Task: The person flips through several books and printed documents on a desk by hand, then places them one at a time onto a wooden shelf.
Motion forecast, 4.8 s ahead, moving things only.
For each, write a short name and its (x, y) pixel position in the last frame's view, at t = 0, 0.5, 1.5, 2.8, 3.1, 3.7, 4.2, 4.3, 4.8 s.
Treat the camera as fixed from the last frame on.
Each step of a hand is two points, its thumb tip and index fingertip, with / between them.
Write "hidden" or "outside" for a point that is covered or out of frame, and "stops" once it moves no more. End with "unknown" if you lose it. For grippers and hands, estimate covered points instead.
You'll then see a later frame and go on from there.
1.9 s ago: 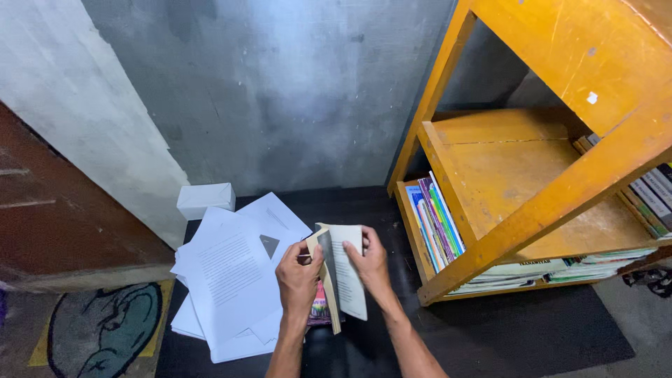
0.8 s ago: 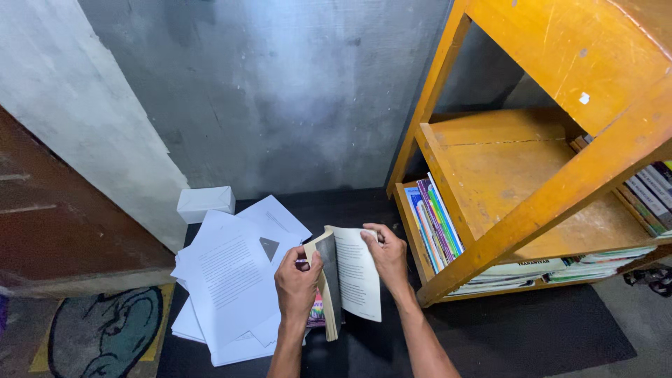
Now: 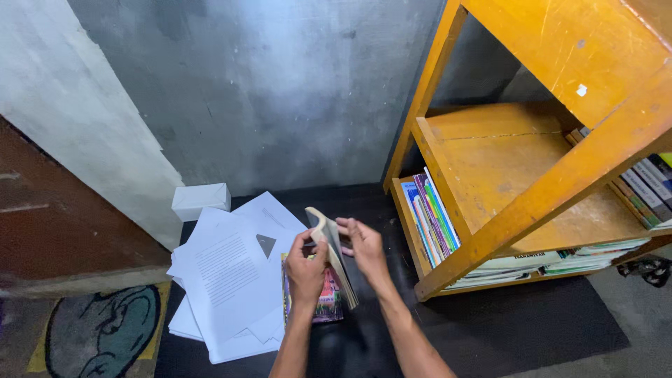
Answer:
black paperback book: (333, 252) (323, 243) (308, 270) (320, 241) (320, 241) (318, 242) (317, 241) (318, 241) (324, 235)
left hand: (324, 241)/(316, 232) (313, 231)/(309, 225) (261, 220)/(260, 212) (305, 234)/(325, 245) (305, 236)/(327, 243) (306, 238)/(323, 240) (311, 248)/(323, 251) (311, 248)/(323, 251) (315, 243)/(331, 248)
right hand: (353, 223)/(340, 222) (335, 282)/(336, 247) (335, 281)/(330, 259) (341, 265)/(323, 272) (343, 266)/(326, 273) (341, 262)/(330, 268) (341, 265)/(335, 274) (342, 266)/(335, 274) (354, 252)/(329, 254)

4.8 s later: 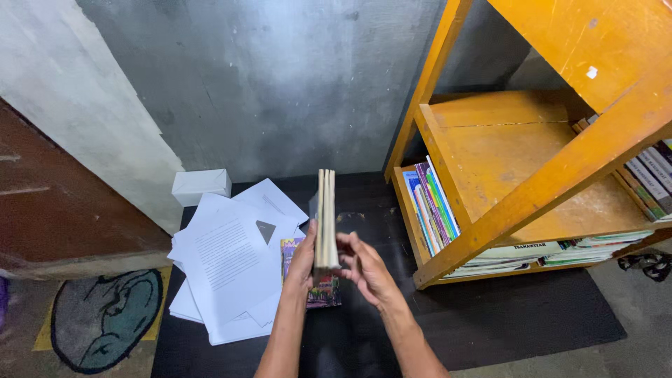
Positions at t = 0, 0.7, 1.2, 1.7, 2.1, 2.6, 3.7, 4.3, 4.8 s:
black paperback book: (326, 220) (346, 227) (368, 234) (384, 254) (409, 268) (442, 284) (555, 296) (625, 276) (648, 258)
left hand: (316, 228)/(332, 234) (334, 251)/(325, 237) (356, 275)/(350, 259) (372, 302)/(366, 283) (404, 321)/(394, 301) (440, 340)/(426, 319) (566, 358)/(549, 335) (625, 329)/(606, 308) (648, 305)/(622, 285)
right hand: (355, 237)/(330, 239) (368, 251)/(363, 246) (395, 265)/(385, 261) (411, 288)/(408, 286) (443, 302)/(435, 296) (479, 318)/(460, 298) (586, 330)/(568, 310) (667, 315)/(636, 293) outside/(665, 275)

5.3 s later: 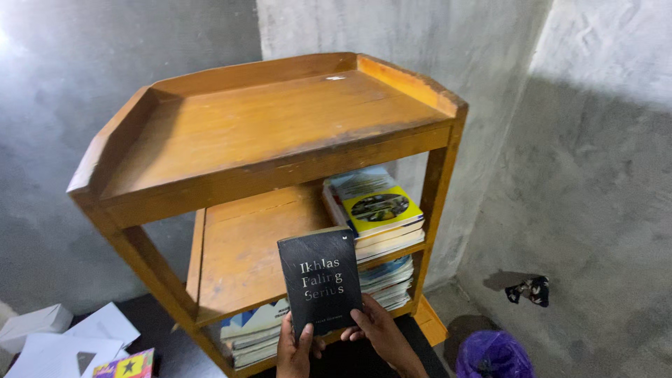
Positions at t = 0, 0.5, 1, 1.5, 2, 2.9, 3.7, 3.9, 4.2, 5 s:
black paperback book: (320, 281) (361, 250) (384, 227) (378, 208) (375, 198) (377, 194) stops
left hand: (310, 323)/(301, 307) (358, 289)/(345, 274) (387, 261)/(355, 234) (376, 242)/(358, 226) (371, 233)/(362, 218) (370, 224)/(363, 210) (366, 229)/(353, 214) (345, 263)/(338, 249) (310, 332)/(313, 324) outside
right hand: (354, 309)/(347, 297) (406, 276)/(396, 263) (435, 244)/(431, 220) (418, 234)/(418, 217) (414, 221)/(411, 209) (413, 211)/(410, 199) (416, 222)/(417, 202) (403, 270)/(394, 256) (360, 322)/(355, 320) outside

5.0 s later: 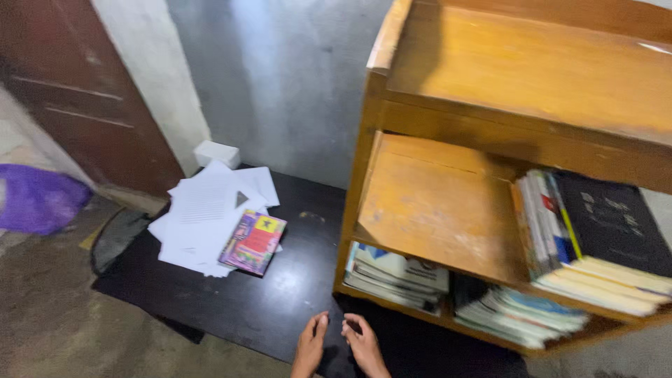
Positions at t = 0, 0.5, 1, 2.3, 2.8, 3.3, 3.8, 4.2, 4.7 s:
colorful book with star on cover: (252, 243) (252, 243) (252, 243) (238, 233) (238, 222) (242, 219) (229, 215) (238, 216) (240, 226)
left hand: (323, 321)/(326, 317) (268, 304)/(271, 298) (227, 277)/(228, 273) (213, 231)/(224, 227) (209, 222)/(224, 223) (206, 217)/(224, 218) (212, 210)/(230, 215) (210, 219)/(229, 217) (212, 208)/(230, 213)
right hand: (343, 326)/(342, 315) (293, 307)/(295, 299) (264, 282)/(270, 275) (243, 235)/(258, 230) (194, 211)/(214, 193) (255, 218)/(247, 220) (181, 236)/(203, 206) (172, 200)/(198, 181) (263, 214)/(269, 217)

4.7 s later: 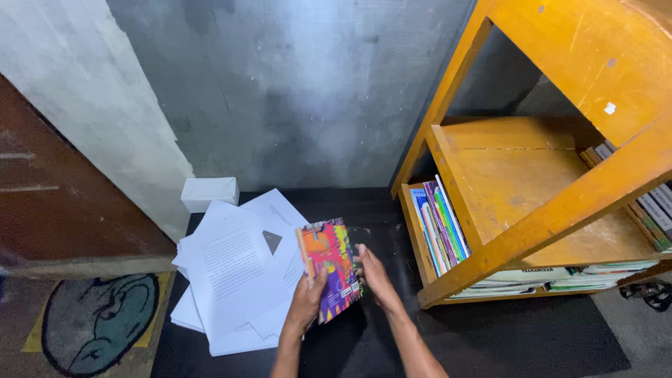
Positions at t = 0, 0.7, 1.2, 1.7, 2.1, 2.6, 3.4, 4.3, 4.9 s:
colorful book with star on cover: (330, 269) (352, 279) (353, 276) (356, 277) (357, 278) (363, 280) (355, 285) (392, 296) (417, 320)
left hand: (323, 268)/(331, 262) (350, 270)/(345, 254) (335, 263)/(333, 252) (331, 262)/(331, 252) (330, 262)/(328, 253) (338, 268)/(337, 256) (340, 296)/(332, 298) (378, 336)/(360, 311) (404, 367)/(383, 338)
right hand: (360, 247)/(354, 244) (359, 254)/(338, 260) (366, 264)/(347, 259) (367, 268)/(347, 263) (370, 267)/(350, 261) (367, 270)/(346, 264) (381, 284)/(363, 289) (422, 326)/(408, 309) (457, 356)/(436, 331)

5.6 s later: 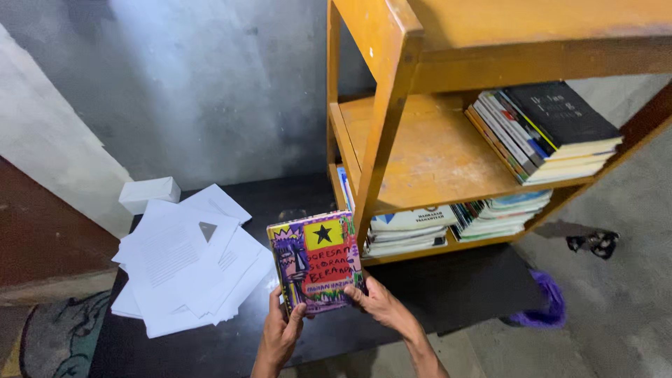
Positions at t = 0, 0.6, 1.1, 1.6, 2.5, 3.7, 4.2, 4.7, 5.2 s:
colorful book with star on cover: (318, 264) (358, 260) (416, 252) (485, 232) (631, 171) (625, 128) (629, 110) (630, 104) (621, 108)
left hand: (303, 302)/(292, 284) (343, 302)/(328, 279) (395, 287)/(375, 261) (458, 270)/(437, 245) (619, 208)/(579, 171) (615, 165)/(581, 134) (611, 148)/(594, 127) (608, 143)/(595, 121) (603, 145)/(590, 123)
right hand: (347, 289)/(346, 275) (395, 290)/(390, 263) (460, 277)/(441, 264) (533, 262)/(515, 243) (668, 203)/(640, 198) outside/(669, 147) (670, 145)/(669, 131) (661, 143)/outside (646, 146)/(653, 121)

